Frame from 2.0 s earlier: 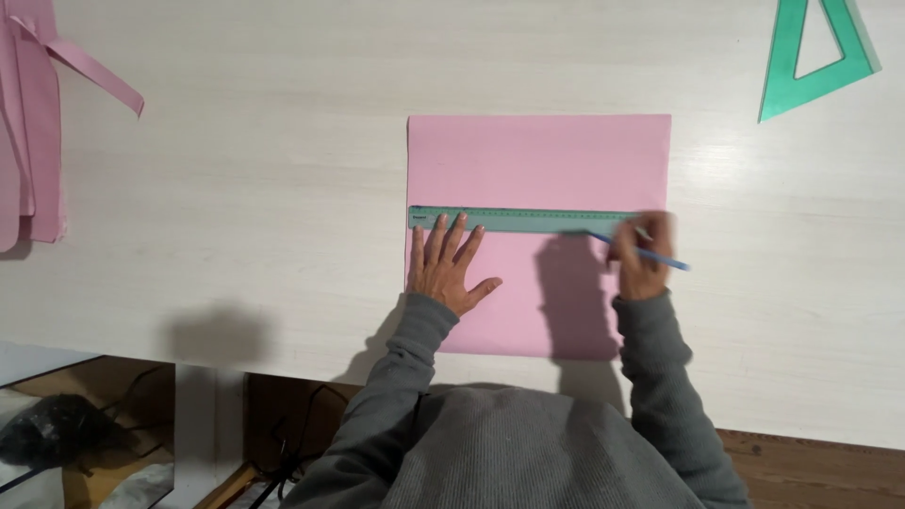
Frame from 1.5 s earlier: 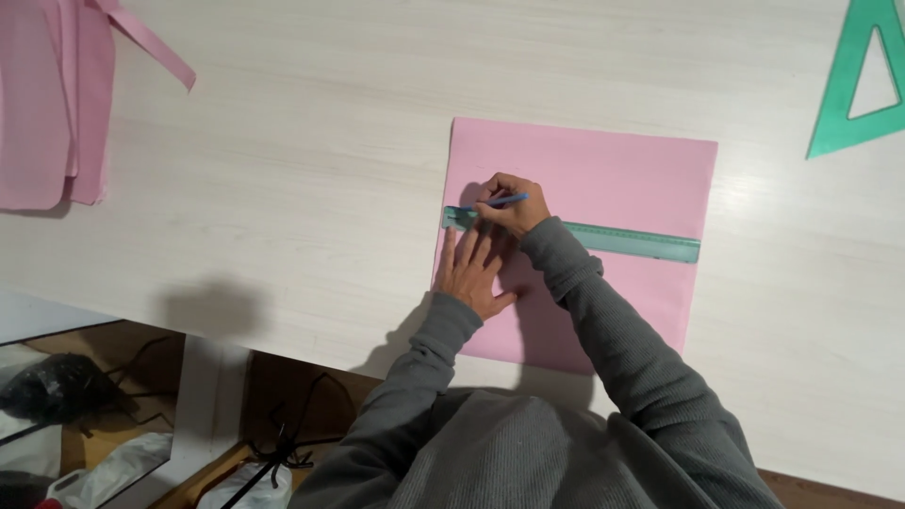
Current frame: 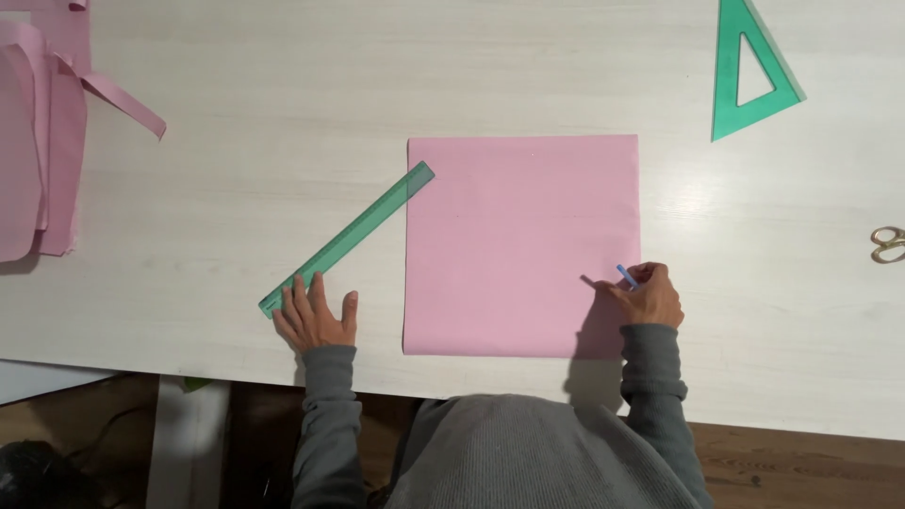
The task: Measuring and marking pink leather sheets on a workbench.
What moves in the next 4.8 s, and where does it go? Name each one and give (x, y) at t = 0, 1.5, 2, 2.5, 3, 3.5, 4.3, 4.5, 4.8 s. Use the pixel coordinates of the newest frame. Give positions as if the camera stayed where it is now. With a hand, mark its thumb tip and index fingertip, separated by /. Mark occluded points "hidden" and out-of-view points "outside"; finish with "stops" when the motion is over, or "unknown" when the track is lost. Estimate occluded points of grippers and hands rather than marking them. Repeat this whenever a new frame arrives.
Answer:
green straight ruler: (348, 238) (532, 264) (567, 235) (568, 230) (568, 225) (568, 223) (564, 224) (511, 222) (447, 222)
blue pen: (628, 279) (727, 297) (577, 280) (578, 282) (632, 233) (599, 243) (608, 248) (612, 251) (617, 246)
pink leather sheet: (522, 246) (780, 320) stops
left hand: (355, 295)/(316, 274) (506, 191)/(509, 191) (562, 217)/(567, 168) (563, 218)/(565, 168) (562, 217)/(564, 167) (563, 218)/(564, 167) (556, 226)/(558, 164) (503, 219)/(501, 157) (441, 220)/(442, 154)
right hand: (606, 285)/(643, 274) (711, 296)/(730, 292) (570, 273)/(585, 244) (574, 272)/(585, 247) (635, 221)/(620, 224) (587, 221)/(600, 231) (594, 225)/(605, 231) (598, 228)/(609, 234) (604, 225)/(614, 233)

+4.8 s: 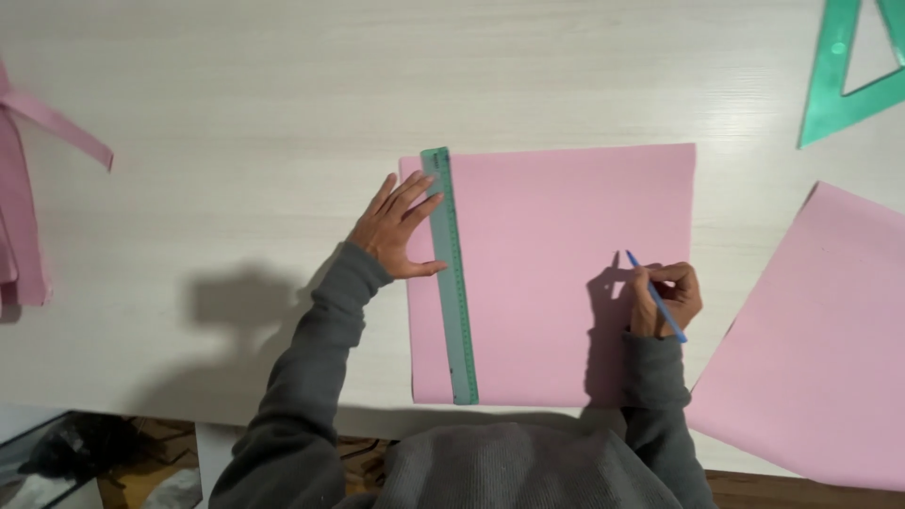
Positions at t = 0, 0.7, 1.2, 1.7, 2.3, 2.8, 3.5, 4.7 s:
green straight ruler: (451, 276) (445, 279) (444, 277) (445, 276) (444, 275) (446, 290) (537, 276) (540, 263)
blue pen: (656, 296) (660, 294) (527, 287) (485, 287) (485, 288) (544, 297) (628, 333) (630, 324)
left hand: (444, 269)/(440, 194) (440, 275)/(438, 196) (440, 273)/(438, 194) (441, 273)/(438, 194) (442, 272)/(438, 194) (437, 278)/(420, 205) (491, 328)/(458, 280) (497, 324)/(472, 272)
right hand: (642, 267)/(654, 278) (648, 261)/(658, 278) (508, 263)/(524, 271) (470, 263)/(486, 270) (470, 264)/(487, 273) (522, 271)/(533, 274) (675, 314)/(644, 278) (675, 298)/(644, 267)

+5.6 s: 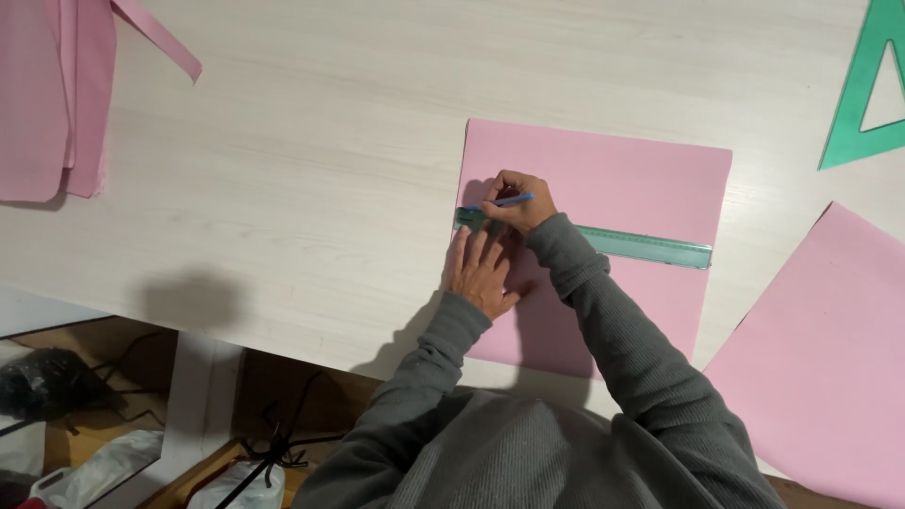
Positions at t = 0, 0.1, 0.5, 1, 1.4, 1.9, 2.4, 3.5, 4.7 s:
green straight ruler: (584, 239) (584, 239) (584, 239) (553, 258) (503, 288) (527, 290) (548, 298) (612, 253) (617, 245)
blue pen: (499, 202) (497, 202) (600, 217) (759, 299) (709, 292) (725, 302) outside (851, 350) (652, 272)
pink leather sheet: (584, 254) (584, 254) (584, 254) (584, 254) (580, 252) (579, 249) (823, 341) (831, 372) (831, 372)
left hand: (520, 293)/(500, 258) (525, 290)/(502, 254) (536, 285)/(521, 234) (506, 291)/(488, 252) (461, 311)/(444, 279) (479, 319)/(466, 279) (509, 328)/(491, 281) (607, 261)/(628, 189) (607, 262)/(631, 187)
right hand: (484, 203)/(494, 198) (483, 204)/(493, 198) (581, 219)/(594, 216) (762, 299)/(755, 295) (671, 297)/(711, 303) (718, 303)/(725, 308) outside outside/(844, 324) (642, 244)/(658, 255)

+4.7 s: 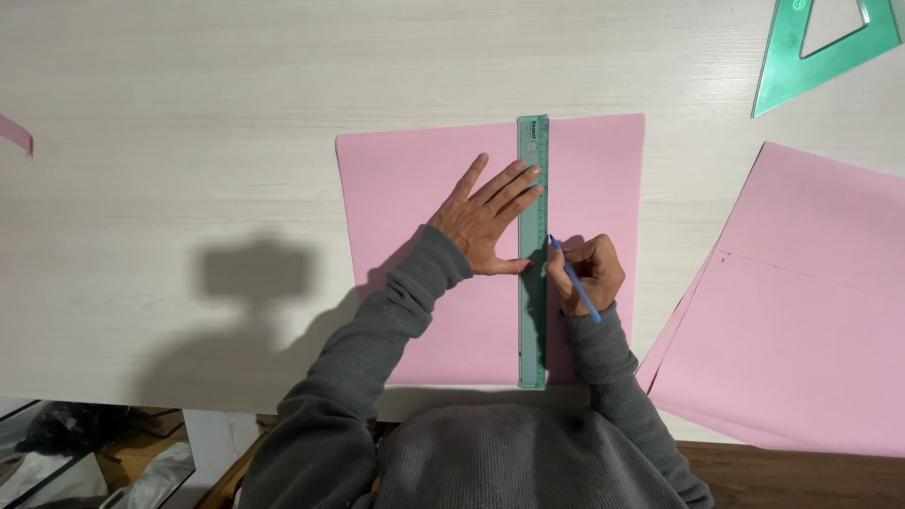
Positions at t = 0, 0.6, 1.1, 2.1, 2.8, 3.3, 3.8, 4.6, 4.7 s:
green straight ruler: (533, 253) (534, 255) (496, 255) (401, 264) (400, 260) (401, 258) (417, 277) (497, 247) (500, 247)
blue pen: (574, 279) (572, 277) (590, 275) (596, 272) (444, 274) (443, 273) (537, 324) (584, 294) (584, 296)
left hand: (528, 272)/(538, 185) (528, 270)/(539, 186) (493, 270)/(492, 186) (402, 277)/(397, 193) (399, 272)/(396, 192) (400, 272)/(398, 192) (405, 280)/(372, 223) (449, 300)/(419, 261) (450, 298)/(420, 258)
right hand: (561, 247)/(578, 259) (559, 246)/(577, 259) (575, 243)/(588, 255) (583, 240)/(593, 253) (426, 249)/(443, 256) (426, 247)/(443, 255) (526, 286)/(506, 281) (609, 281)/(589, 255) (616, 282)/(589, 250)

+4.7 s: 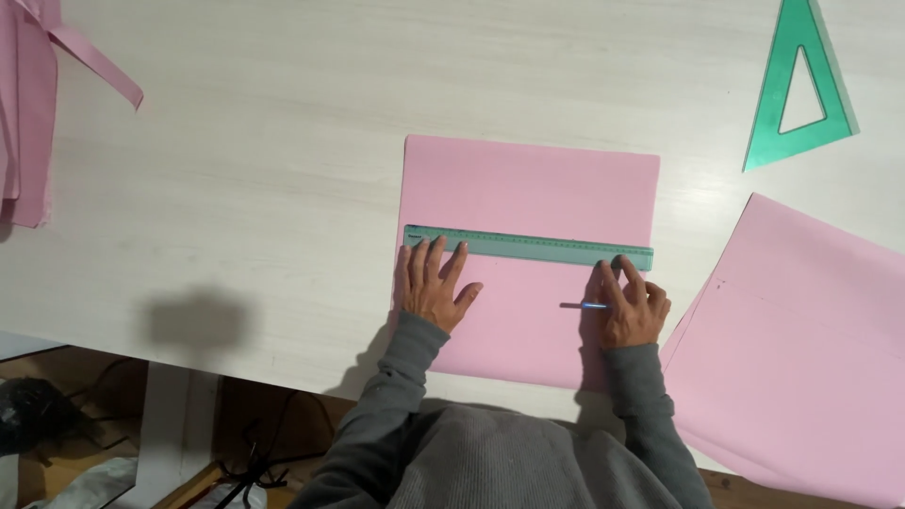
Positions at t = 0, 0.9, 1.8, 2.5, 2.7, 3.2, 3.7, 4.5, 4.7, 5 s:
green straight ruler: (529, 247) (525, 244) (527, 247) (521, 247) (520, 262) (499, 296) (515, 289) (528, 292) (528, 290) (519, 292)
blue pen: (595, 305) (593, 303) (440, 217) (708, 252) (771, 278) (652, 294) (667, 297) (873, 352) outside (648, 303)
pink leather sheet: (525, 264) (525, 264) (525, 264) (525, 264) (525, 264) (522, 260) (525, 252) (804, 343) stops
left hand: (480, 284)/(461, 244) (482, 283)/(459, 240) (468, 296)/(450, 267) (480, 286)/(455, 242) (477, 291)/(454, 255) (464, 335)/(430, 299) (438, 316)/(434, 292) (454, 308)/(457, 281) (450, 291)/(459, 267) (486, 234)/(514, 230)
right hand: (624, 296)/(604, 263) (620, 286)/(602, 258) (426, 219)/(435, 212) (676, 250)/(682, 247) (740, 267)/(725, 262) (611, 306)/(651, 300) (652, 291)/(670, 300) outside (895, 356)/outside (637, 295)/(650, 275)

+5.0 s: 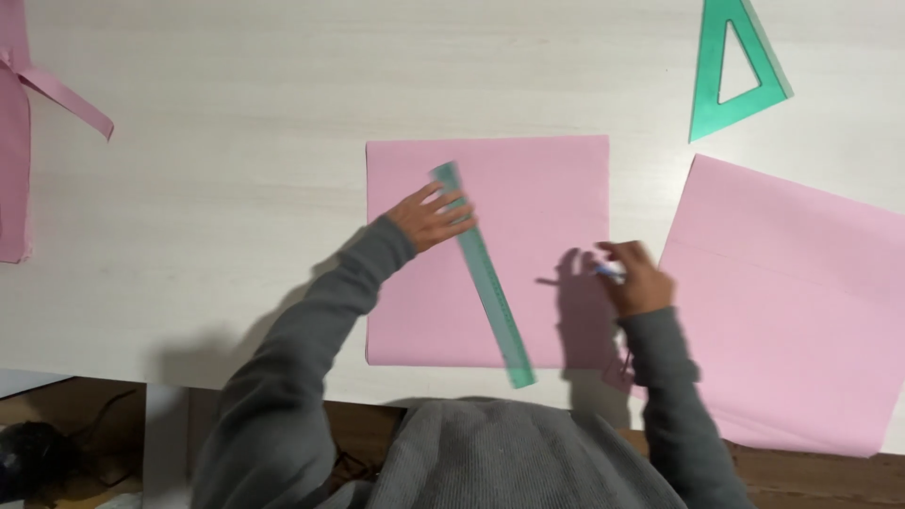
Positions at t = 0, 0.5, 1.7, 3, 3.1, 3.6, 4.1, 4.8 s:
green straight ruler: (484, 274) (505, 252) (517, 239) (520, 233) (520, 233) (518, 233) (519, 234) (407, 235)
blue pen: (608, 271) (584, 216) (616, 218) (567, 238) (559, 244) (558, 253) (557, 255) (575, 252)
left hand: (447, 221)/(472, 214) (509, 237)/(507, 184) (519, 229)/(514, 165) (523, 229)/(516, 161) (522, 228)/(516, 161) (520, 230)/(514, 161) (521, 229)/(515, 161) (407, 223)/(391, 163)
right hand: (597, 265)/(607, 244) (604, 215)/(593, 197) (660, 203)/(607, 204) (551, 221)/(563, 222) (544, 226)/(559, 229) (542, 233)/(558, 240) (543, 236)/(559, 242) (554, 233)/(569, 239)

